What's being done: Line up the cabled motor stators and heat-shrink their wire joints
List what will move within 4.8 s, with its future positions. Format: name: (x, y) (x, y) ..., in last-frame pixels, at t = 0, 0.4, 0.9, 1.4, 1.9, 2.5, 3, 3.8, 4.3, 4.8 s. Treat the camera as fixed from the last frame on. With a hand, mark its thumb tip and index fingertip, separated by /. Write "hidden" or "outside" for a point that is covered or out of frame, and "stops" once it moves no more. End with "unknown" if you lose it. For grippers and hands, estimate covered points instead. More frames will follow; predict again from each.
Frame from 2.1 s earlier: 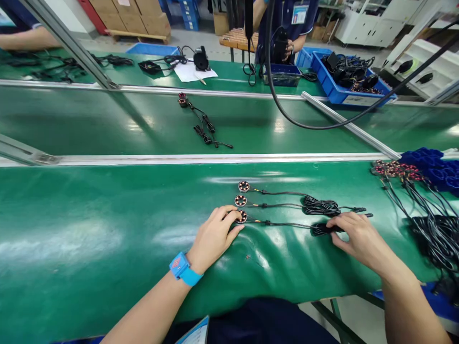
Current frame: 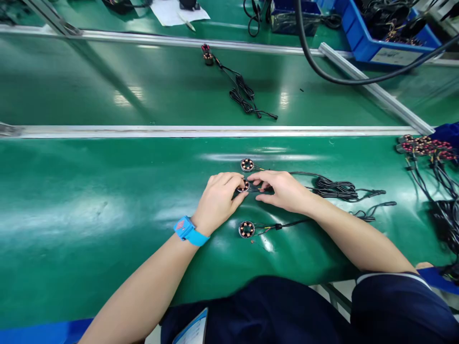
copper-wound stator with black cable: (243, 186) (246, 195) (245, 212) stops
copper-wound stator with black cable: (247, 164) (247, 164) (247, 164) (241, 168) (247, 177) (241, 200) stops
copper-wound stator with black cable: (209, 59) (209, 59) (209, 59) (209, 59) (209, 59) (209, 59) (260, 56) (286, 63) (311, 89) (313, 103)
red-wound stator with black cable: (206, 49) (206, 49) (206, 49) (206, 49) (206, 49) (206, 49) (255, 48) (293, 57) (317, 84) (278, 118)
left hand: (244, 192)/(242, 189) (248, 196)/(244, 189) (254, 215)/(245, 212) (243, 173)/(246, 159) (245, 182)/(252, 168) (246, 171)/(238, 177) (225, 149)/(221, 140) (225, 150)/(222, 142) (227, 152)/(224, 143) (226, 154)/(225, 144)
right hand: (258, 198)/(247, 182) (258, 192)/(256, 193) (277, 201)/(258, 194) (258, 178)/(249, 164) (258, 172)/(257, 175) (281, 140)/(280, 125) (294, 111)/(299, 103) (317, 118)/(323, 115) (336, 162)/(343, 162) (305, 108)/(306, 99)

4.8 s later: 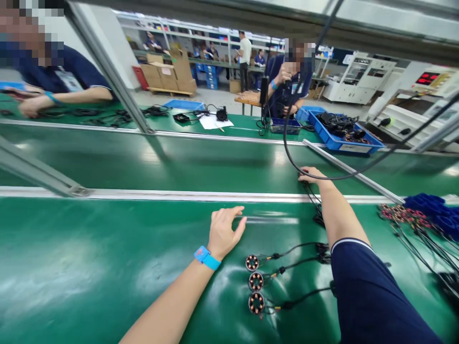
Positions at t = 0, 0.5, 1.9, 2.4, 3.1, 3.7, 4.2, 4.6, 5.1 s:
copper-wound stator with black cable: (304, 178) (255, 217) (251, 240) (251, 244) stops
red-wound stator with black cable: (281, 193) (258, 211) (249, 222) (249, 222) (249, 222) (249, 222) (245, 222) (251, 225) (248, 232)
left hand: (243, 217)/(243, 210) (242, 216)/(238, 208) (253, 242)/(252, 237) (254, 246)/(248, 248) (253, 246)/(249, 249) (246, 232)/(245, 223) (248, 228)/(250, 218) (252, 230)/(254, 221) (252, 238)/(248, 235)
right hand: (299, 178)/(299, 172) (259, 225)/(249, 217) (260, 235)/(259, 237) (266, 243)/(256, 230) (266, 246)/(260, 229) (277, 233)/(271, 221) (258, 235)/(252, 221) (260, 223)/(258, 226) (266, 224)/(261, 219)

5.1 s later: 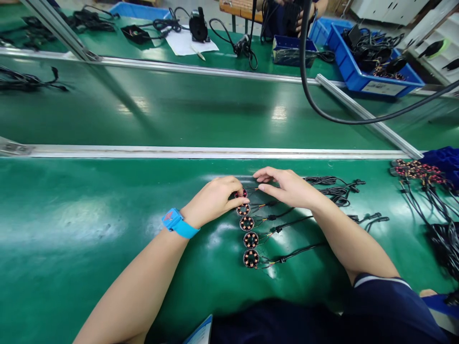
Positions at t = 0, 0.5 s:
right hand: (262, 186)/(257, 180) (328, 187)/(332, 186)

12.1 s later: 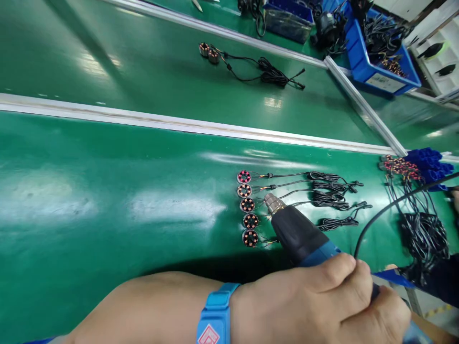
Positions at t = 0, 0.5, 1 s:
blue and black heat gun: (323, 256) (328, 254) (333, 252)
left hand: (371, 330)/(388, 319) (319, 318)/outside (212, 108)/(210, 109)

